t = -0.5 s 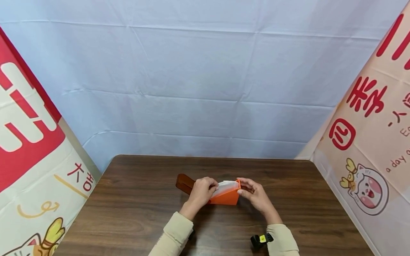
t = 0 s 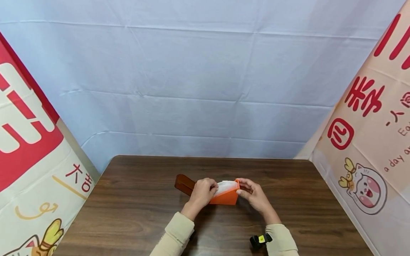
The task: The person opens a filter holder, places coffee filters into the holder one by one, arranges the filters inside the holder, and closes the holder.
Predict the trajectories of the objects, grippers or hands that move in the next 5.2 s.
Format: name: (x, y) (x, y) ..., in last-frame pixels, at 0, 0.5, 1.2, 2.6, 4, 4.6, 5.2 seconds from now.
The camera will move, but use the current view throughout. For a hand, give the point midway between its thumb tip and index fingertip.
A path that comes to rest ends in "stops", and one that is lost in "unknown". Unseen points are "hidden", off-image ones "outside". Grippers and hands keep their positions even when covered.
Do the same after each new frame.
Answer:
left hand: (223, 188) (223, 189) (217, 189) (194, 182) (190, 184) (194, 189) (195, 190)

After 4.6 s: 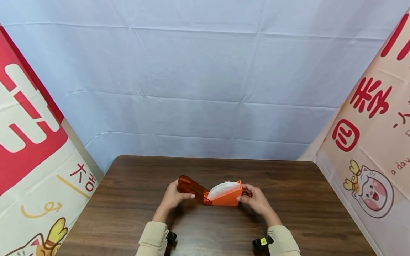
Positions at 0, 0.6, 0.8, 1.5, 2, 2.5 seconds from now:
left hand: (197, 190) (198, 190) (200, 191) (209, 189) (218, 187) (224, 187)

